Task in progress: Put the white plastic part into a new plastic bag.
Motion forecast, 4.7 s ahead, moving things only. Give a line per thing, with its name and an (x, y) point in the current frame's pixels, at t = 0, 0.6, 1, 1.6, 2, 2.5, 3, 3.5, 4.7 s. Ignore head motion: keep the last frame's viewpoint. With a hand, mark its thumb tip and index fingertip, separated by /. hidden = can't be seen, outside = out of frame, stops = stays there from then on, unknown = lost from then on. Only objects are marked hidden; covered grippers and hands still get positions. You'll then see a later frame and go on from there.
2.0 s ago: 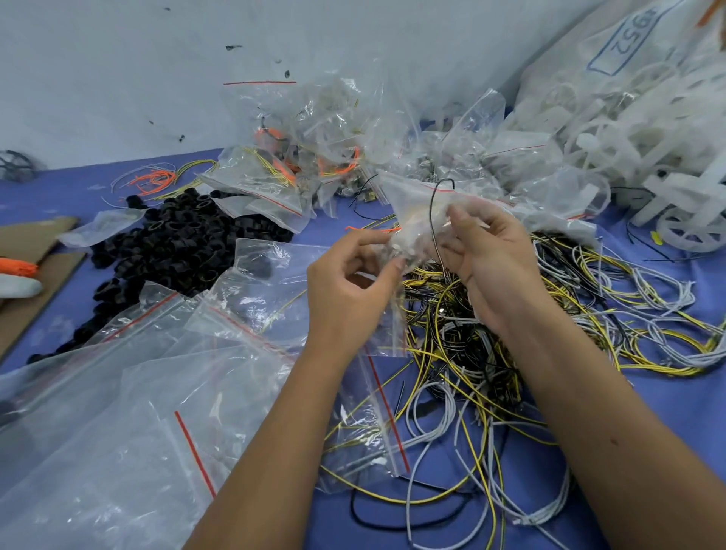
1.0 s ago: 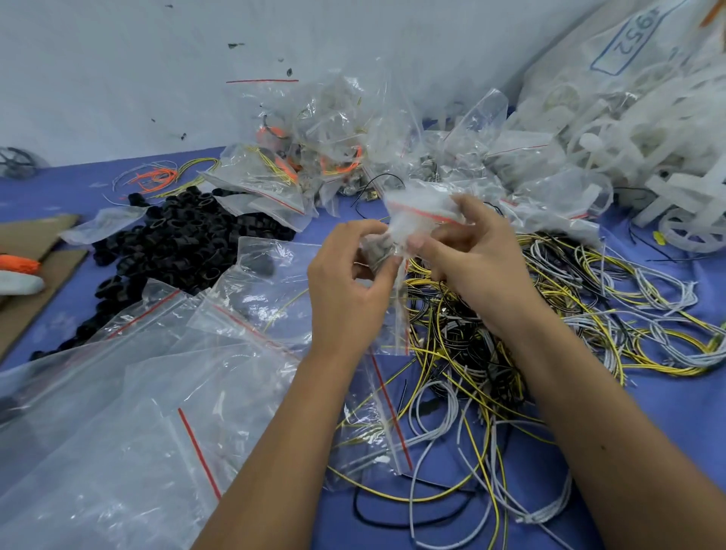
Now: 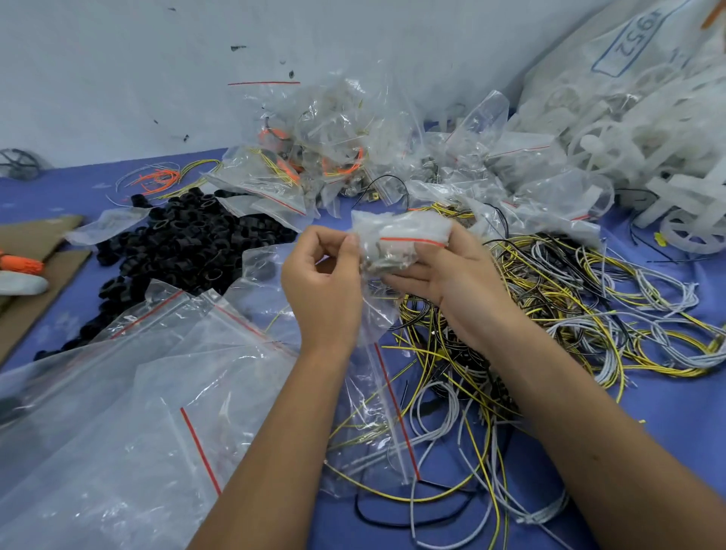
small packet of metal parts: (397, 238) (341, 276) (296, 306) (285, 319) (281, 320) (277, 322) (271, 323) (282, 320) hidden
clear zip bag with red strip: (306, 297) (299, 275) (299, 275) (297, 296) (301, 286) (296, 280) (296, 285) (296, 284) (287, 281)
dark gray wire coil: hidden hidden hidden hidden hidden (436, 198) (428, 211) hidden (354, 290)
left hand: (348, 238)/(350, 253) (393, 245)/(390, 254) (397, 231)/(394, 251) (366, 253)/(362, 268) (324, 248)/(326, 260) (321, 240)/(324, 252) (341, 239)/(341, 256) (383, 244)/(375, 260) (320, 243)/(323, 256)
right hand: (409, 248)/(402, 228) (379, 287)/(362, 254) (368, 269)/(342, 265) (421, 273)/(417, 272) (400, 294)/(399, 278) (442, 223)/(446, 213) (446, 212)/(455, 205) (397, 279)/(402, 294) (365, 304)/(385, 303)

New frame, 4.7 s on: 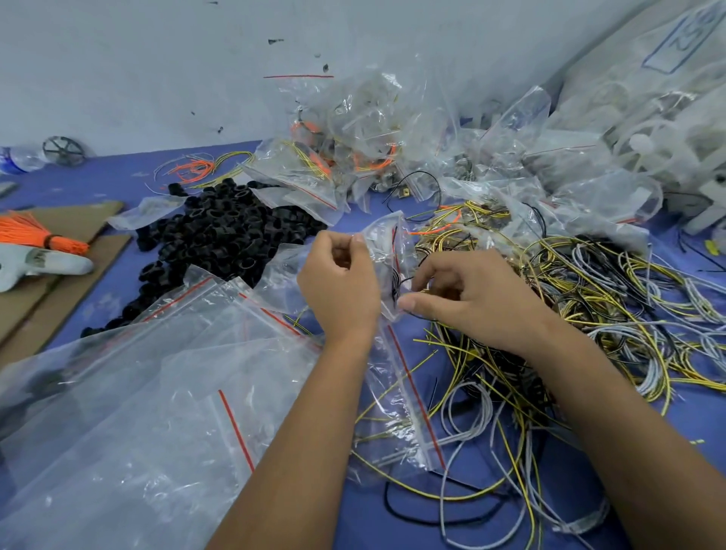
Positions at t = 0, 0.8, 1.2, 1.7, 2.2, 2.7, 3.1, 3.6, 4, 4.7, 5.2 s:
small packet of metal parts: hidden (323, 302) (343, 311) hidden hidden hidden (320, 311) stops
clear zip bag with red strip: (323, 272) (338, 268) (356, 274) (343, 279) (345, 271) (347, 267) (345, 286) stops
dark gray wire coil: (391, 284) (350, 272) (330, 281) (306, 288) (292, 283) (303, 283) (311, 284) stops
yellow wire coil: (459, 308) (459, 308) (459, 308) (459, 308) (452, 311) (476, 231) (456, 238) (441, 251) (407, 238) (464, 233) (614, 190)
left hand: (354, 236)/(357, 249) (412, 231)/(408, 244) (442, 242)/(437, 254) (365, 252)/(363, 264) (344, 246)/(346, 256) (339, 244)/(342, 256) (432, 233)/(425, 229) (413, 232)/(414, 251) (380, 226)/(388, 244) (448, 257)/(457, 250) (464, 272)/(458, 277)
right hand: (400, 299)/(419, 299) (417, 276)/(392, 277) (400, 257)/(371, 278) (460, 251)/(447, 250) (443, 288)/(429, 273) (482, 201)/(492, 211) (456, 219)/(466, 231) (456, 232)/(453, 239) (489, 218)/(483, 218) (475, 216)/(471, 232) (620, 184)/(613, 186)

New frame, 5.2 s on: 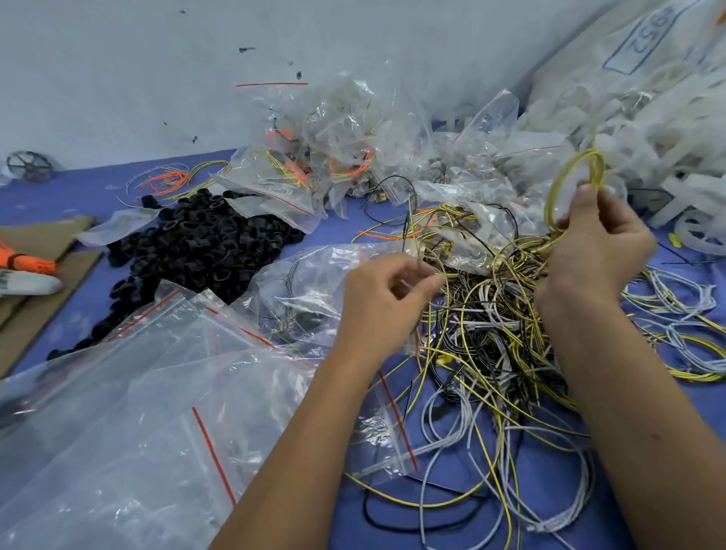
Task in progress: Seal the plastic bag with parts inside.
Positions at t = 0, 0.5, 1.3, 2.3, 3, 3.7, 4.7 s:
small packet of metal parts: (294, 322) (294, 322) hidden hidden hidden (311, 319) hidden
clear zip bag with red strip: (321, 295) (319, 295) (308, 285) (327, 275) (347, 279) (331, 286) (335, 282)
dark gray wire coil: (284, 294) (284, 294) (282, 302) hidden hidden (303, 303) (304, 312)
yellow wire coil: (574, 191) (501, 181) (417, 275) (395, 313) (407, 300) hidden (338, 313)
left hand: (438, 275)/(433, 280) (429, 291)/(391, 277) (358, 251)/(363, 258) (353, 247)/(354, 254) (346, 245)/(345, 257) (422, 256)/(418, 270) (424, 253)/(421, 266)
right hand: (582, 183)/(575, 186) (535, 179)/(532, 168) (437, 252)/(428, 254) (394, 286)/(389, 290) (414, 274)/(409, 279) (421, 273)/(417, 288) (420, 270)/(401, 277)

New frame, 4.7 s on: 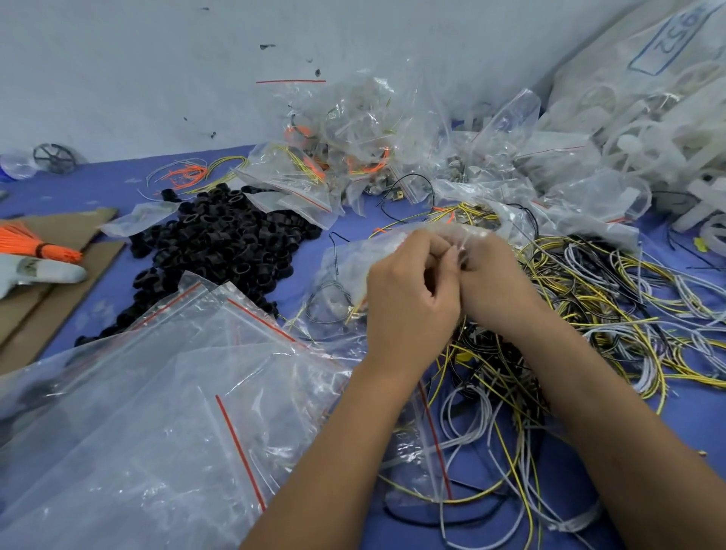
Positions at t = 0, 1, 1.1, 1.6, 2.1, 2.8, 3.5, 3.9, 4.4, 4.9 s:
clear zip bag with red strip: (360, 278) (438, 288) (447, 286) (435, 287) (383, 290) (386, 295) (393, 295) (393, 295) (393, 295) (373, 287)
dark gray wire coil: (329, 306) (371, 313) (376, 312) (363, 314) (324, 311) (330, 314) (328, 313) (328, 313) (328, 313) (320, 312)
yellow wire coil: (360, 308) (426, 311) (432, 316) (412, 317) (363, 320) (376, 323) (367, 322) (367, 322) (367, 322) (359, 320)
white wire coil: (624, 358) (628, 361) (628, 363) (631, 210) (575, 202) (489, 282) (440, 265) (461, 267) (479, 250) (604, 189)
left hand: (447, 251)/(444, 265) (495, 234)/(494, 251) (508, 245)/(505, 262) (473, 268)/(476, 282) (422, 275)/(426, 287) (442, 251)/(452, 280) (397, 232)/(409, 263) (428, 232)/(425, 266) (445, 232)/(441, 262) (448, 266)/(438, 279)
right hand: (441, 268)/(422, 274) (612, 351)/(607, 333) (602, 350)/(608, 336) (627, 198)/(625, 196) (561, 194)/(556, 201) (541, 213)/(494, 251) (564, 221)/(560, 219) (470, 257)/(464, 258) (488, 235)/(482, 234) (580, 200)/(573, 199)

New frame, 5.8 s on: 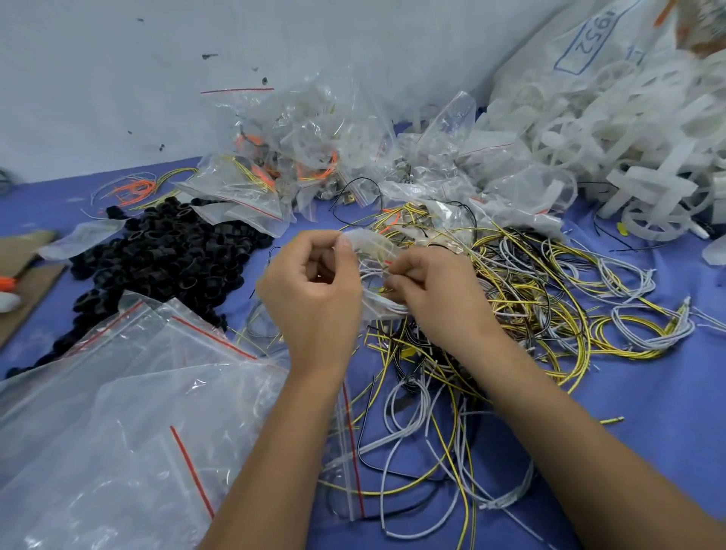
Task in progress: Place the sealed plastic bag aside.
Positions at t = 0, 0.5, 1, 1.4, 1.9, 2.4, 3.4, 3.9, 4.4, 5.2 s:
clear zip bag with red strip: (318, 289) (331, 283) (328, 276) (343, 282) (343, 285) (351, 287) (336, 288) (329, 288) (337, 289) (337, 289)
dark gray wire coil: (261, 327) (283, 319) (282, 312) hidden hidden hidden hidden hidden hidden hidden
yellow wire coil: (311, 327) (321, 328) (312, 321) (348, 309) (349, 317) (358, 322) (282, 327) (293, 326) (324, 312) (324, 312)
white wire coil: (380, 284) (330, 279) (327, 267) (323, 265) (329, 258) (309, 266) (270, 282) (279, 282) (298, 279) (298, 279)
white plastic spoked wheel: hidden hidden hidden hidden hidden hidden hidden hidden (671, 217) (639, 211)
left hand: (341, 240)/(347, 251) (423, 263)/(421, 256) (423, 253)/(423, 242) (274, 269)/(276, 268) (310, 257)/(307, 239) (331, 254)/(327, 255) (330, 264)/(331, 265) (380, 247)/(382, 248) (619, 250)/(613, 255) (589, 229)/(589, 226)
right hand: (395, 279)/(392, 285) (407, 277)/(393, 268) (393, 238)/(394, 254) (362, 266)/(348, 272) (374, 288)/(369, 269) (375, 284)/(376, 277) (423, 294)/(391, 317) (448, 273)/(422, 291) (692, 232)/(671, 216) (658, 205)/(644, 175)

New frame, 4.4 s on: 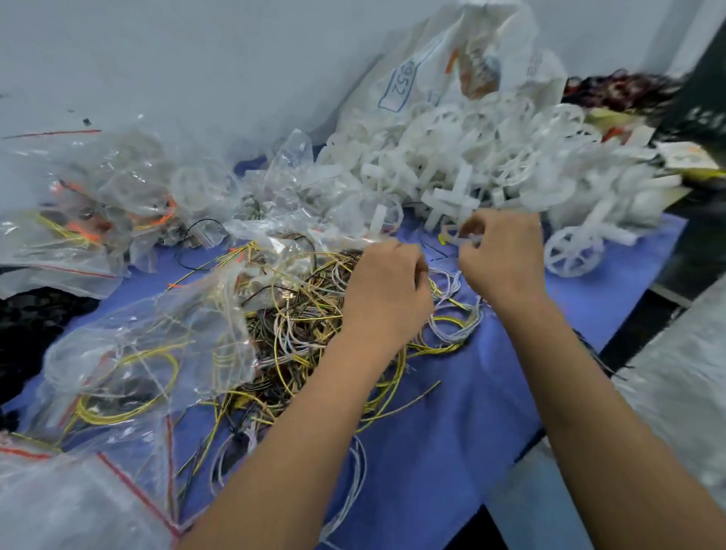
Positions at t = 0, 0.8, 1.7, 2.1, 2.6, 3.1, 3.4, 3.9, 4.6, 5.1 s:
clear zip bag with red strip: (153, 352) (153, 352) (116, 365) (105, 360) (94, 365) (92, 365) (86, 370) (125, 358) (160, 340) (161, 343)
yellow wire coil: (127, 386) (127, 386) (73, 417) (62, 418) (55, 422) (61, 420) (48, 420) (60, 420) (87, 413) (97, 407)
white wire coil: (82, 358) (82, 358) (36, 375) (25, 378) (9, 383) (18, 375) (6, 379) (31, 374) (54, 366) (66, 362)
white plastic spoked wheel: (459, 230) (433, 230) (183, 292) (188, 317) (194, 323) (105, 361) (96, 353) hidden hidden hidden
left hand: (419, 266)/(418, 270) (395, 251)/(397, 247) (162, 315)/(160, 312) (118, 300)/(122, 310) (143, 290)/(144, 301) (196, 297)/(192, 303) (190, 291)/(192, 302) (143, 291)/(171, 283) (155, 315)/(145, 301) (185, 315)/(178, 295)
right hand: (474, 241)/(461, 229) (443, 224)/(430, 200) (201, 307)/(185, 300) (211, 319)/(203, 316) (200, 338)/(191, 322) (185, 349)/(151, 340) (195, 378)/(164, 371) (204, 297)/(168, 299) (221, 297)/(215, 309) (229, 289)/(224, 299)

